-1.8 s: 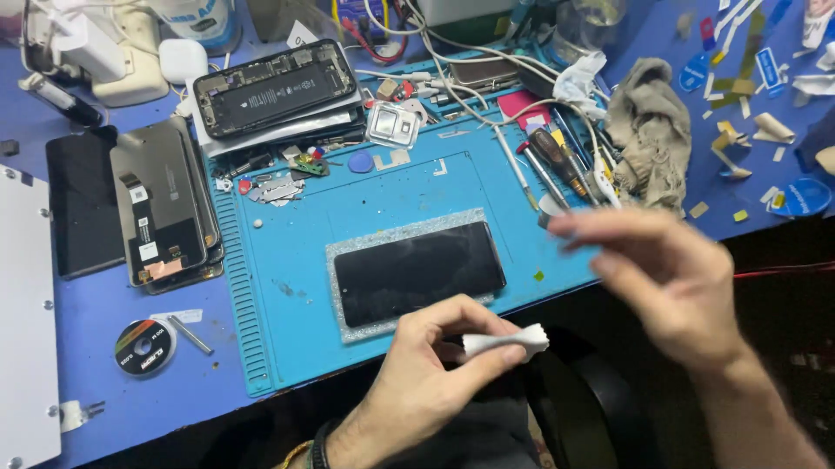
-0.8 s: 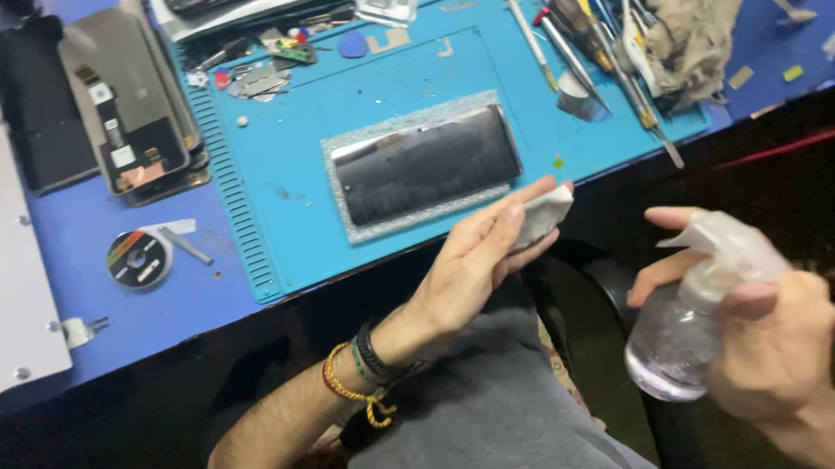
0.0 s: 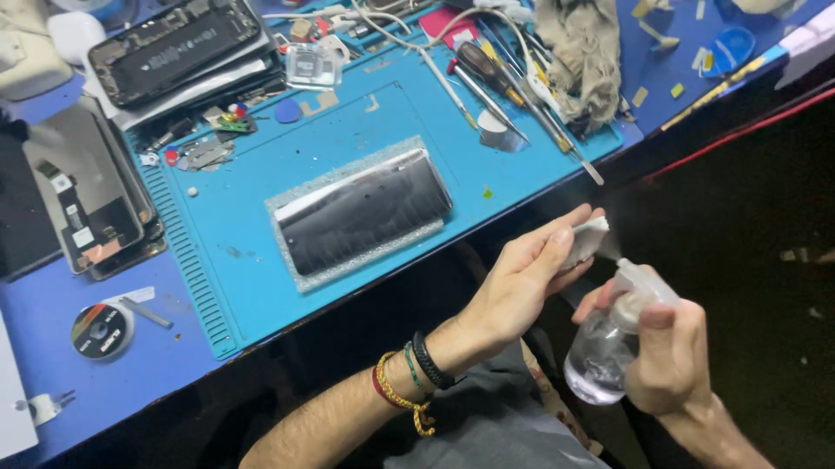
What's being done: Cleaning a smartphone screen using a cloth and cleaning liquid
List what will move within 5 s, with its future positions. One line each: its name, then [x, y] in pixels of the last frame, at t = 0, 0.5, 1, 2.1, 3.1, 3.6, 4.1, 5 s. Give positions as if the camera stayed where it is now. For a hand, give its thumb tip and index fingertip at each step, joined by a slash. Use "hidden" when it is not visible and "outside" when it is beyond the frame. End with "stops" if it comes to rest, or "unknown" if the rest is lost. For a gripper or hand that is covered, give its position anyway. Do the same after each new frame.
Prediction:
small white cleaning cloth: [586, 241] [481, 332] [416, 275] [412, 182] [335, 214] [321, 224] [326, 234] [295, 239]
left hand: [563, 235]/[585, 209] [477, 307]/[490, 305] [398, 277]/[411, 264] [290, 279]/[273, 258] [328, 283]/[201, 176] [327, 298]/[193, 185] [324, 296]/[213, 181] [323, 286]/[200, 183]

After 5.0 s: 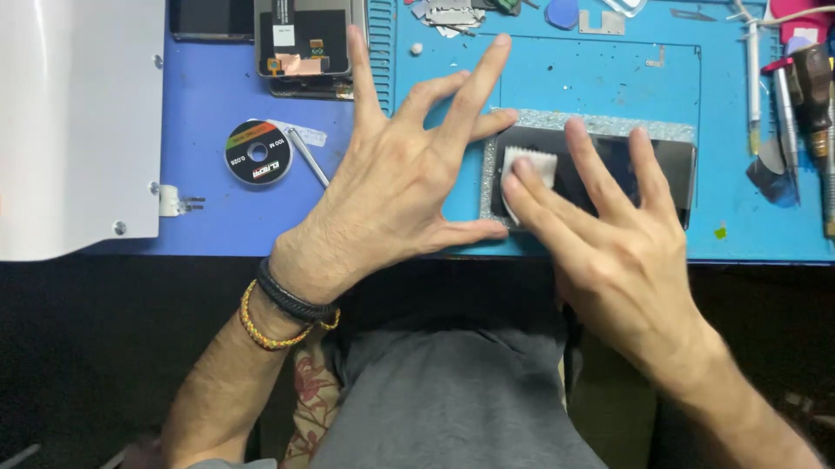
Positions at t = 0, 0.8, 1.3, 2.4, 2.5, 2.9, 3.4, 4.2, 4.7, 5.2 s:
small white cleaning cloth: [527, 176] [578, 173] [548, 166] [555, 169] [526, 181] [550, 172] [528, 184] [610, 196] [635, 199] [654, 190]
left hand: [511, 238]/[501, 56] [510, 245]/[510, 74] [509, 249]/[509, 81] [509, 249]/[511, 98] [511, 248]/[512, 95] [514, 249]/[511, 79] [507, 251]/[516, 70] [524, 225]/[559, 57] [522, 222]/[568, 61] [521, 231]/[566, 51]
right hand: [573, 210]/[527, 182] [575, 204]/[537, 174] [561, 204]/[525, 179] [559, 199]/[520, 171] [552, 217]/[516, 182] [551, 218]/[524, 188] [560, 220]/[525, 189] [635, 229]/[584, 199] [659, 229]/[601, 202] [652, 219]/[606, 190]

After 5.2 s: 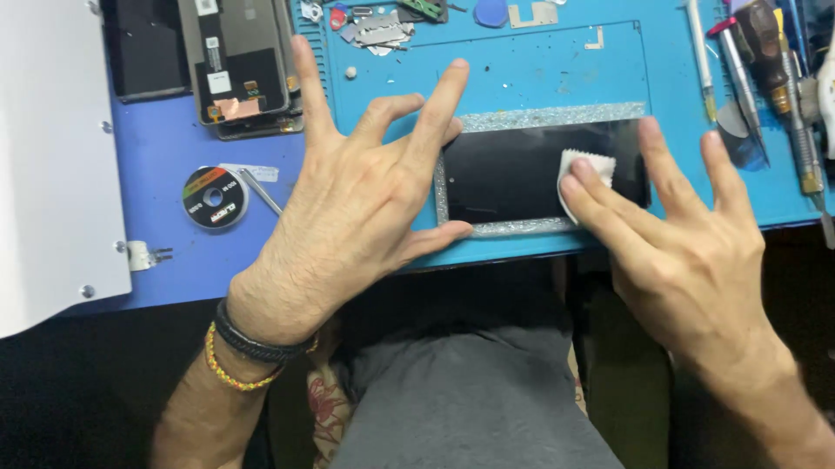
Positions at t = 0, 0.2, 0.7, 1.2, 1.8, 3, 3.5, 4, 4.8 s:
small white cleaning cloth: [586, 176] [562, 167] [550, 144] [536, 146] [568, 134] [470, 139] [514, 152] [560, 138] [602, 148]
left hand: [468, 233]/[458, 56] [471, 231]/[457, 51] [470, 235]/[446, 53] [472, 235]/[446, 43] [475, 240]/[441, 47] [476, 234]/[428, 35] [480, 242]/[446, 46] [473, 229]/[489, 68] [476, 228]/[487, 118]
right hand: [589, 206]/[540, 182] [591, 190]/[540, 169] [575, 168]/[532, 142] [593, 165]/[528, 140] [571, 161]/[521, 134] [499, 176]/[456, 156] [543, 197]/[503, 169] [593, 166]/[556, 145] [630, 156]/[593, 133]

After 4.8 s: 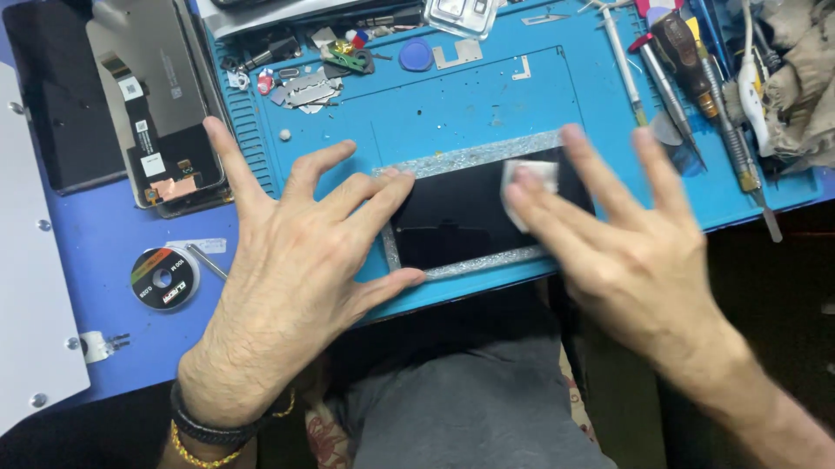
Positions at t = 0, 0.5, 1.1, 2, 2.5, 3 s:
small white cleaning cloth: [528, 188] [548, 190] [519, 190] [518, 192] [540, 186] [536, 185]
left hand: [420, 280]/[409, 178] [420, 281]/[410, 177] [424, 282]/[413, 180] [500, 276]/[475, 161] [507, 265]/[471, 166] [506, 266]/[473, 165]
right hand: [555, 193]/[517, 176] [572, 200]/[524, 186] [539, 215]/[507, 200] [536, 219]/[508, 192] [550, 208]/[526, 187] [550, 198]/[527, 171]

